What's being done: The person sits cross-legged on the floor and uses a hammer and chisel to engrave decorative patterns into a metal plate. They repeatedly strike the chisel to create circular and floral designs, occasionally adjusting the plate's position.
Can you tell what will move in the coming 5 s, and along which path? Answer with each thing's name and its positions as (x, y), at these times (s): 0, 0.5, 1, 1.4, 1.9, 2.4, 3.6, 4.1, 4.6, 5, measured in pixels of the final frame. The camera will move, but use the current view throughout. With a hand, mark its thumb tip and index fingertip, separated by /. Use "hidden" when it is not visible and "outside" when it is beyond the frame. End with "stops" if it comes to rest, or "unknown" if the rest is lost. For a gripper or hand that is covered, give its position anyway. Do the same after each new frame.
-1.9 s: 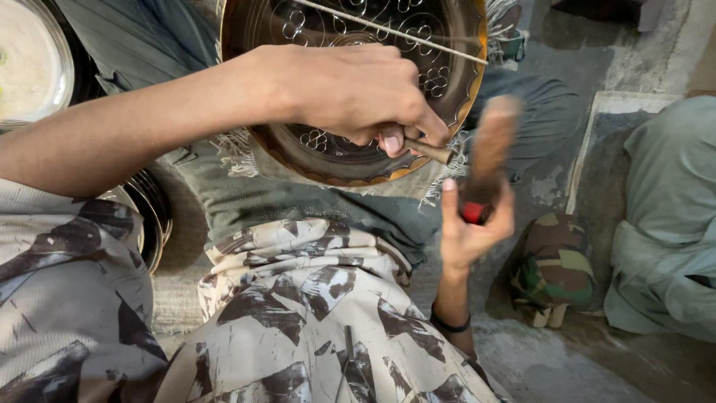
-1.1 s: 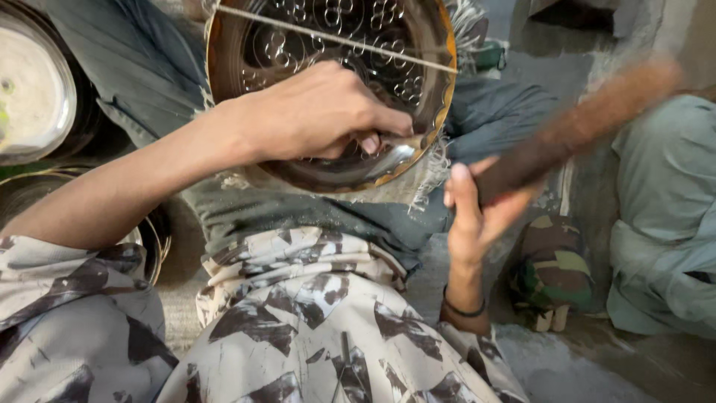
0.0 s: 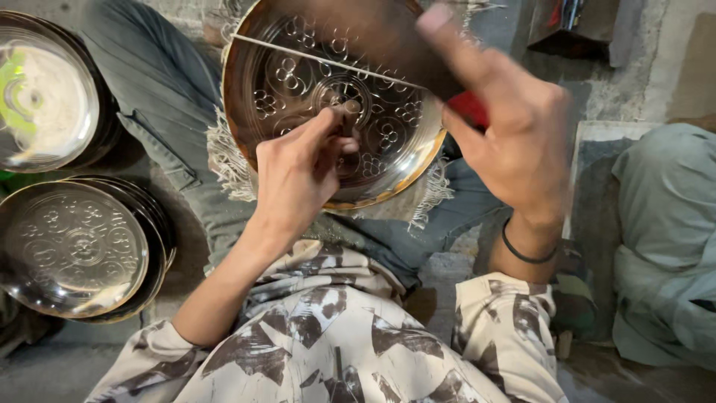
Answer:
wooden mallet with red tape: (386, 50) (414, 23) (383, 35) (377, 41) (381, 49) (434, 108) (484, 99) (437, 68) (299, 76) (349, 85)
small metal chisel: (345, 115) (329, 95) (328, 106) (343, 113) (371, 113) (399, 142) (335, 130) (333, 130) (336, 129) (360, 130)
left hand: (330, 149)/(345, 115) (331, 121)/(329, 95) (330, 130)/(330, 108) (329, 147)/(345, 120) (342, 141)/(374, 108) (370, 161)/(408, 137) (342, 149)/(338, 124) (339, 146)/(333, 122) (335, 144)/(341, 127) (349, 144)/(360, 124)
right hand: (432, 109)/(421, 51) (432, 94)/(469, 5) (448, 77)/(442, 24) (468, 101)/(412, 29) (449, 100)/(442, 8) (468, 161)/(511, 115) (438, 150)/(490, 121) (434, 99)/(450, 49) (428, 80)/(352, 41) (445, 117)/(401, 61)

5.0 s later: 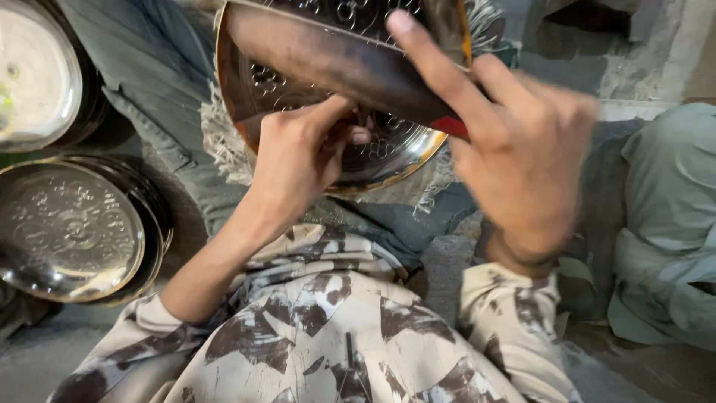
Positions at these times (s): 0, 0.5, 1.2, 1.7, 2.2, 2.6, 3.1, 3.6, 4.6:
wooden mallet with red tape: (347, 67) (448, 102) (429, 174) (451, 183) (502, 109) (358, 94) (323, 98) (523, 64) (496, 153)
small metal chisel: (360, 115) (394, 135) (393, 173) (396, 167) (355, 117) (349, 128) (328, 130) (340, 71) (417, 146)
left hand: (348, 130)/(360, 108) (359, 153)/(399, 124) (365, 165)/(407, 166) (369, 162)/(401, 157) (333, 140)/(354, 117) (327, 148)/(351, 123) (321, 147)/(330, 127) (342, 94)/(353, 61) (388, 141)/(403, 133)
right hand: (453, 102)/(406, 41) (457, 157)/(500, 109) (431, 194)/(470, 184) (430, 198)/(470, 186) (448, 145)/(495, 133) (432, 113)/(429, 75) (412, 109)/(325, 36) (458, 121)/(511, 81) (463, 177)/(511, 169)

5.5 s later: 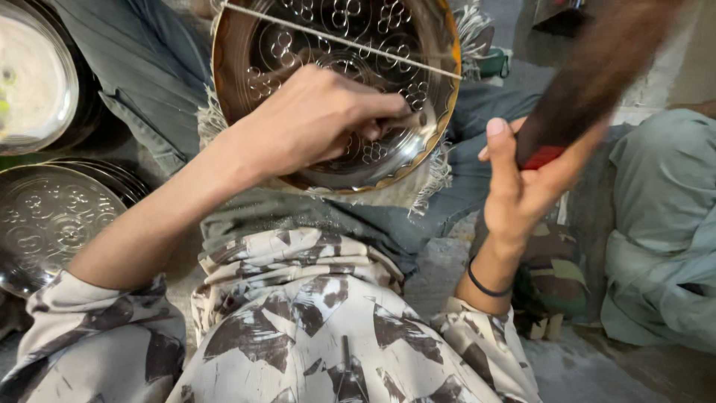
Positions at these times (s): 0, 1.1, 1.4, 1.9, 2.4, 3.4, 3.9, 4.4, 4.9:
wooden mallet with red tape: (587, 78) (381, 58) (362, 53) (314, 49) (581, 43) (592, 68) (573, 75) (570, 85) (567, 87)
small metal chisel: (397, 121) (360, 105) (347, 93) (334, 102) (265, 94) hidden hidden hidden (262, 33)
metal plate with floral engraving: (338, 73) (338, 73) (338, 73) (338, 73) (338, 73) (338, 73) (338, 73) (326, 83) (293, 110)
left hand: (353, 131)/(403, 112) (331, 125)/(368, 85) (330, 118)/(351, 85) (320, 128)/(336, 89) (304, 97)/(294, 82) unknown
right hand: (499, 129)/(576, 99) (460, 101)/(466, 50) (448, 102)/(411, 37) (419, 64)/outside (472, 100)/(567, 56) (470, 110)/(542, 82) (466, 118)/(528, 88) (472, 128)/(530, 101) (477, 124)/(528, 97)

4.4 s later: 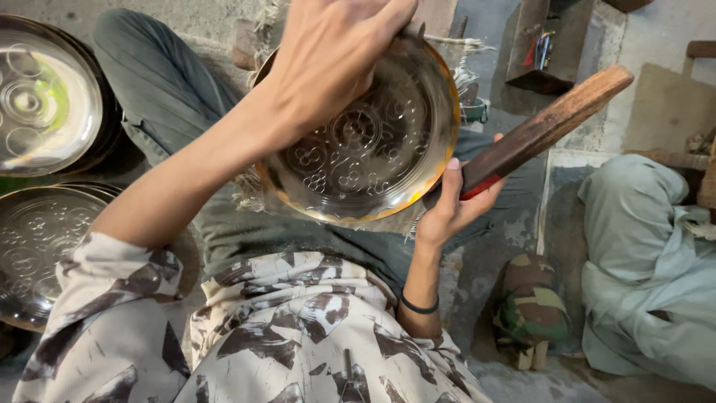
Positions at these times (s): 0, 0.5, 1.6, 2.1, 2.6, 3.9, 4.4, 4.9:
wooden mallet with red tape: (537, 132) (535, 133) (534, 120) (538, 120) (537, 118) (534, 113) (538, 106) (549, 82)
metal plate with floral engraving: (340, 119) (335, 142) (27, 263) (49, 271) (55, 268) stops
metal plate with plain circles: (25, 101) (25, 101) (25, 101) (25, 101) (25, 101) hidden (310, 121) (352, 129)
right hand: (456, 165)/(505, 144) (461, 162)/(503, 141) (458, 156)/(505, 132) (464, 154)/(509, 127) (466, 152)/(509, 125) (460, 148)/(507, 122) (456, 151)/(499, 127) (485, 145)/(514, 116)

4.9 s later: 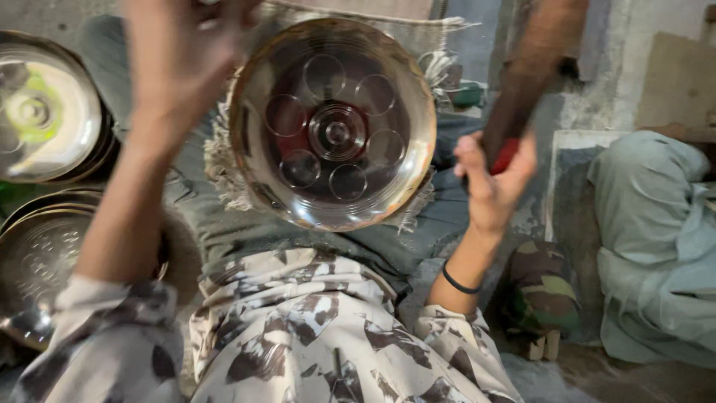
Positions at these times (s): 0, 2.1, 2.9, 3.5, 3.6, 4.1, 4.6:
wooden mallet with red tape: (528, 73) (467, 42) (498, 26) (485, 95) (473, 108) (501, 67) (527, 79)
small metal chisel: hidden hidden (207, 87) (203, 110) (211, 114) (194, 95) (176, 75)
metal plate with plain circles: (336, 129) (348, 135) (349, 137) (349, 137) (348, 137) (343, 109) (340, 113)
white string: hidden outside (338, 93) (332, 132) (333, 136) (331, 113) (336, 112)
right hand: (468, 139)/(497, 108) (448, 98)/(487, 63) (444, 93)/(471, 60) (442, 158)/(465, 137) (434, 169)/(457, 146) (440, 133)/(472, 112) (444, 140)/(501, 110)

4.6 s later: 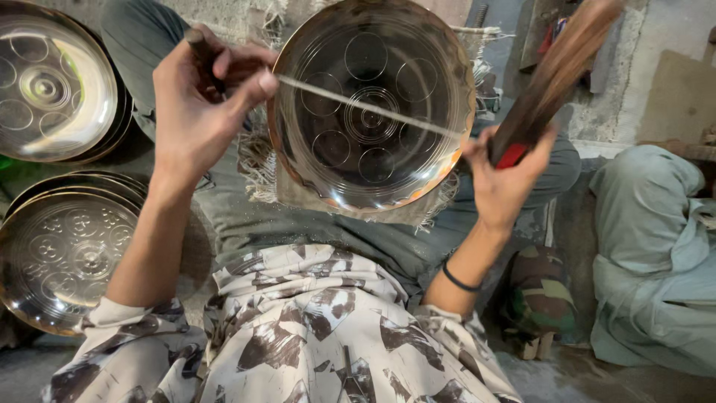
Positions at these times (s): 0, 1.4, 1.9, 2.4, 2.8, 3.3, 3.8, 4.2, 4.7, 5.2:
wooden mallet with red tape: (550, 84) (558, 119) (434, 90) (419, 86) (528, 97) (505, 97) (518, 126) (568, 148) (533, 111) (423, 104)
small metal chisel: (206, 60) (405, 118) (408, 122) (408, 125) (400, 123) (390, 105) (399, 125) (406, 141) (400, 142) (389, 135)
white string: (369, 107) (374, 87) stops
left hand: (273, 74)/(226, 78) (378, 138)/(400, 120) (378, 133)/(405, 115) (381, 139)/(406, 120) (368, 143)/(397, 121) (372, 128)/(392, 99) (366, 136)/(395, 123) (384, 146)/(404, 133) (370, 143)/(402, 130) (355, 141)/(403, 124)
right hand: (463, 140)/(521, 113) (491, 164)/(535, 146) (463, 134)/(494, 96) (460, 143)/(476, 88) (468, 144)/(549, 103) (455, 141)/(515, 116) (454, 195)/(514, 169) (508, 183)/(582, 159) (449, 163)/(484, 154) (431, 164)/(467, 128)

